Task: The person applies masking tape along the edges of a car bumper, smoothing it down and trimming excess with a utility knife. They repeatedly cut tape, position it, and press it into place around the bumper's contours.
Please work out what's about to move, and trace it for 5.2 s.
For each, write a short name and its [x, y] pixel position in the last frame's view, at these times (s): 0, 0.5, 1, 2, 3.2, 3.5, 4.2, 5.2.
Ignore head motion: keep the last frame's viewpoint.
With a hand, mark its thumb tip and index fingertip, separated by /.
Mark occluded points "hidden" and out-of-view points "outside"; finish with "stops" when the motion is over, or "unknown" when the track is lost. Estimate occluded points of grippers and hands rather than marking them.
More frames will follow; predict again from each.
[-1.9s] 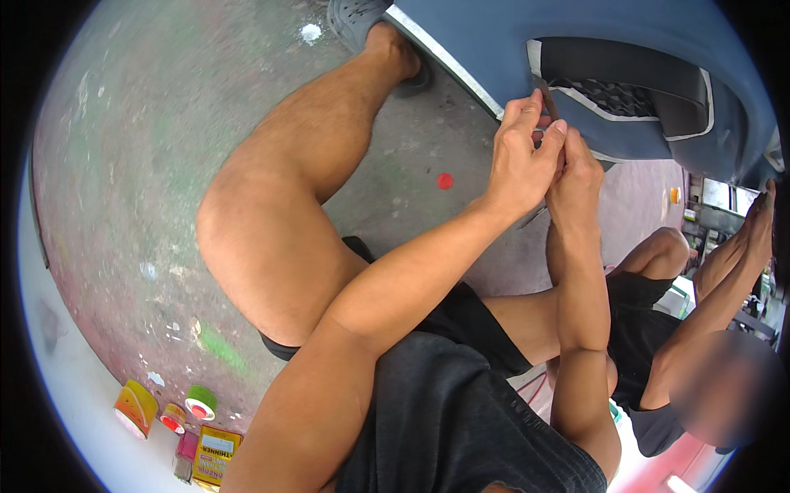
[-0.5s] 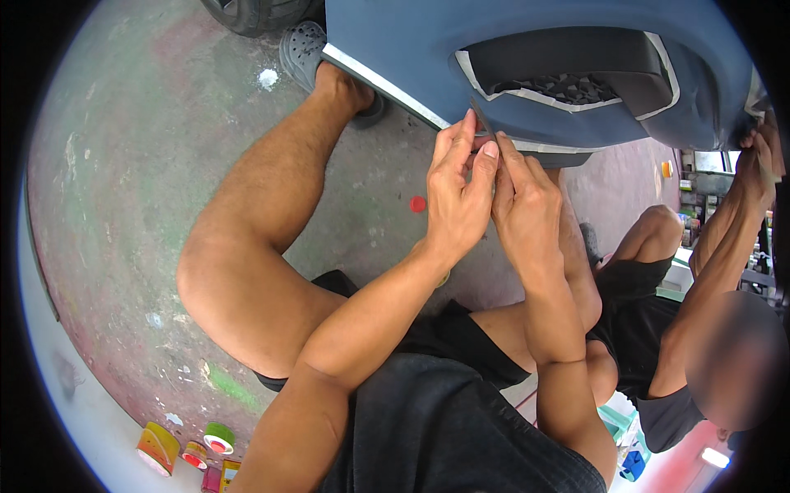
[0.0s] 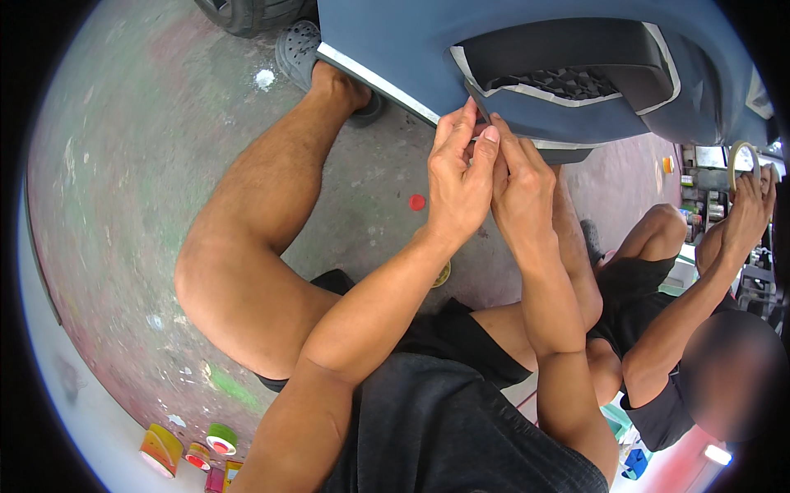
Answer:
metal putty knife with black handle: [484, 111] [493, 118] [495, 120] [573, 177] [557, 222] [551, 225] [472, 236] [474, 229]
left hand: [491, 130]/[472, 101] [500, 140]/[483, 113] [503, 136]/[485, 104] [514, 130]/[478, 83] [494, 131]/[472, 87] [476, 96]/[460, 60] [304, 158]/[260, 126] [310, 162]/[281, 115]
right hand: [496, 144]/[497, 114] [508, 153]/[507, 126] [511, 142]/[507, 119] [561, 183]/[552, 180] [548, 224]/[538, 234] [544, 223]/[535, 228] [483, 223]/[489, 204] [464, 247]/[475, 225]

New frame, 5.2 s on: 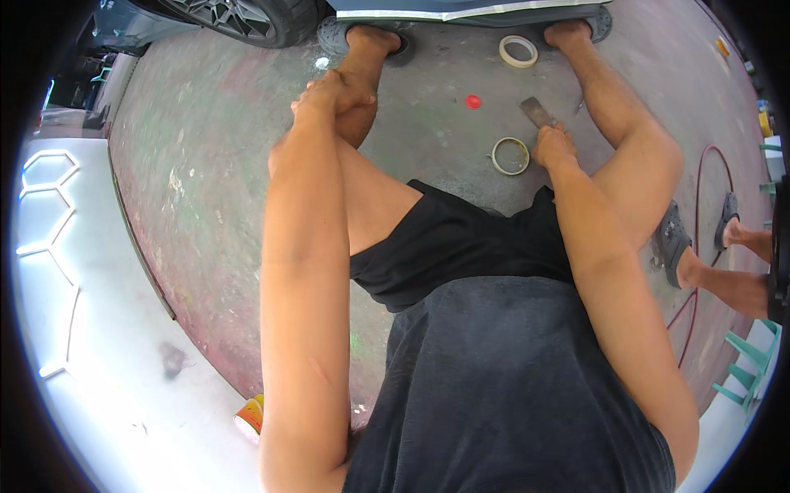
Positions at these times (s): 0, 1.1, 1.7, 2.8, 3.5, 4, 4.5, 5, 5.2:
metal putty knife with black handle: [546, 126] outside outside outside outside outside outside outside outside
left hand: [361, 92]/[330, 74] outside outside outside outside outside outside outside outside
right hand: [543, 146]/[547, 123] [465, 18]/outside [468, 16]/outside [473, 13]/outside [447, 5]/outside [446, 8]/outside [444, 5]/outside [469, 13]/[455, 0] [467, 9]/outside

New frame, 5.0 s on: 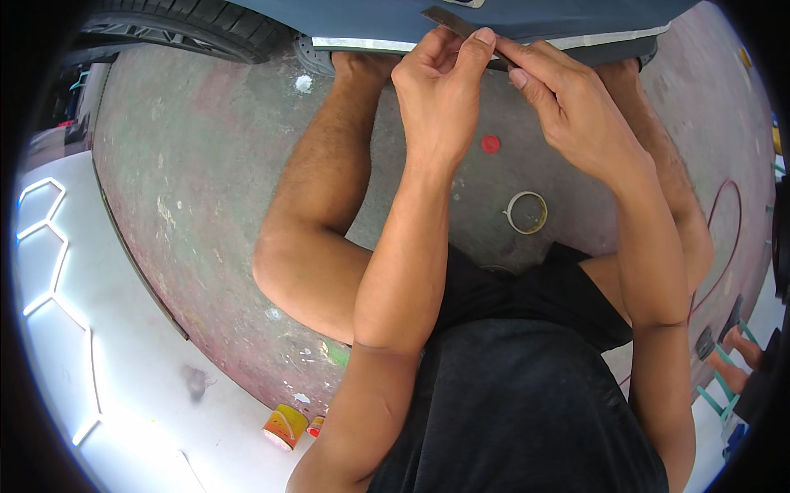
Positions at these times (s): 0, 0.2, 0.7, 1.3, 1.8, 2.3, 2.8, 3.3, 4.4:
metal putty knife with black handle: [491, 46] [491, 40] [515, 39] [583, 70] [559, 162] [550, 174] [563, 186] stops
thin, nearly used-up masking tape roll: [526, 213] [526, 213] [526, 213] [526, 213] [526, 213] [526, 213] [520, 189] [577, 142] [617, 108]
left hand: [485, 33]/[485, 40] [480, 26]/[480, 32] [516, 34]/[508, 33] [477, 67]/[448, 41] [477, 44]/[453, 15] [396, 34]/[366, 23] [285, 107]/[273, 99] [430, 66]/[421, 43] [243, 120]/[241, 110]
right hand: [519, 76]/[498, 45] [515, 65]/[493, 35] [541, 63]/[520, 35] [595, 95]/[577, 66] [564, 175]/[562, 152] [548, 166]/[553, 157] [517, 210]/[518, 199] [555, 169]/[558, 165] [600, 125]/[592, 113]

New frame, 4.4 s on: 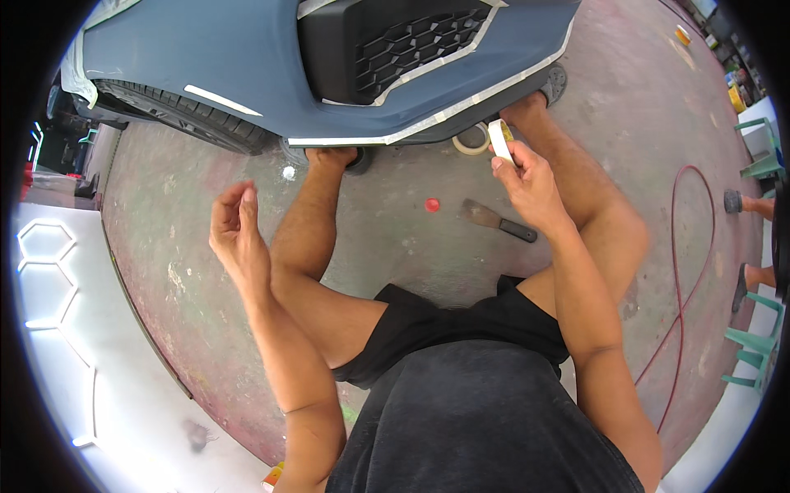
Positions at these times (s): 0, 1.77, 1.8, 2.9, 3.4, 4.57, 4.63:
thin, nearly used-up masking tape roll: [501, 143] [476, 163] [469, 166] [439, 208] [430, 220] [420, 215] [424, 212]
left hand: [247, 192]/[245, 187] [306, 270]/[295, 247] [322, 266]/[313, 241] [417, 208]/[416, 208] [413, 213]/[411, 214] [410, 203]/[396, 202] [405, 196]/[392, 195]
right hand: [496, 162]/[493, 155] [478, 180]/[473, 180] [474, 186]/[469, 185] [451, 215]/[442, 158] [444, 226]/[435, 185] [424, 210]/[422, 221] [421, 204]/[417, 216]

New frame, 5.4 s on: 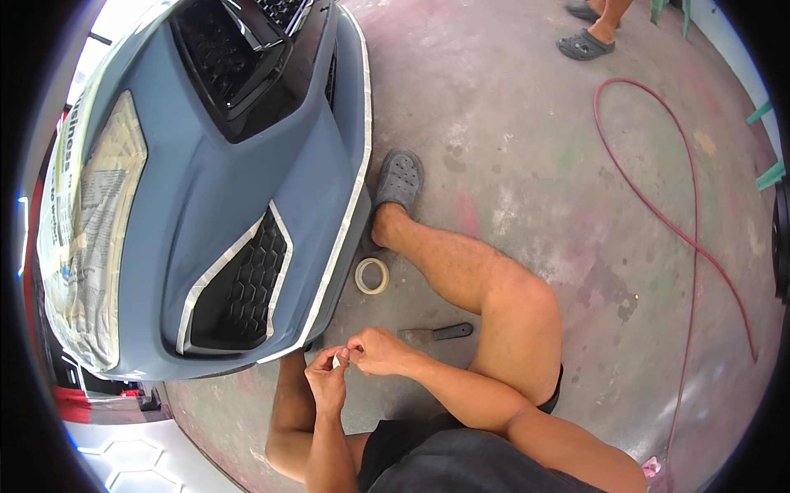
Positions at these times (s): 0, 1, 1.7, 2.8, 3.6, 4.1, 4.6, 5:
short strip of masking tape: [337, 360] [295, 360] [301, 374] [295, 372] [268, 371] [261, 366] [247, 364] [242, 359]
left hand: [345, 350]/[345, 350] [294, 363]/[297, 355] [304, 377]/[307, 370] [282, 373]/[285, 371] [261, 372]/[260, 368] [255, 368]/[261, 369] [242, 367]/[243, 369] [237, 364]/[240, 367]
right hand: [350, 353]/[355, 362] [370, 372]/[373, 365] [309, 373]/[299, 362] [308, 374]/[302, 365] [276, 374]/[277, 371] [267, 369]/[263, 366] [263, 367]/[258, 362] [261, 366]/[255, 357]

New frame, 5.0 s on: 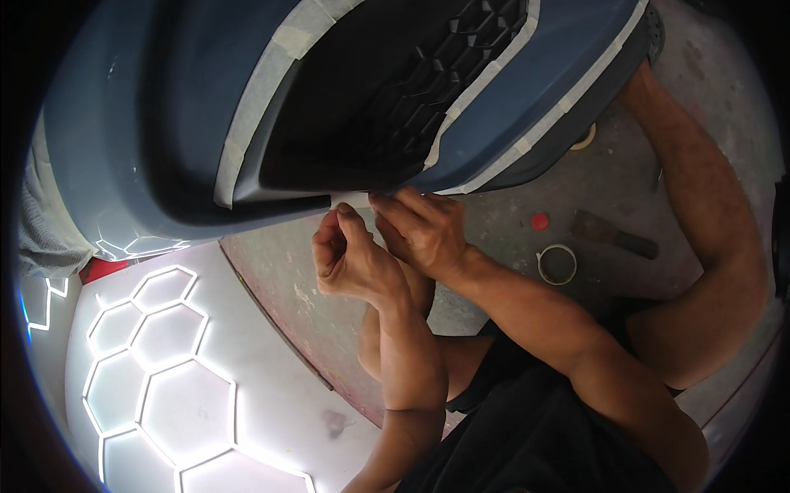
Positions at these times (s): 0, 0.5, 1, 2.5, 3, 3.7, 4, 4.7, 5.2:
short strip of masking tape: [351, 200] [346, 200] [346, 201] [345, 197] [355, 182] [355, 177] [353, 183] [343, 201] [342, 204]
left hand: [340, 208]/[343, 212] [336, 209]/[343, 212] [336, 208]/[343, 217] [335, 208]/[340, 205] [360, 223]/[359, 204] [366, 193]/[358, 193] [351, 185]/[351, 189] [335, 203]/[346, 213] [336, 204]/[351, 221]
right hand: [382, 213]/[378, 198] [369, 216]/[372, 202] [370, 211]/[370, 199] [372, 200]/[371, 196] [377, 193]/[377, 186] [375, 197]/[376, 186] [375, 202]/[378, 194] [367, 203]/[367, 192] [366, 210]/[363, 192]

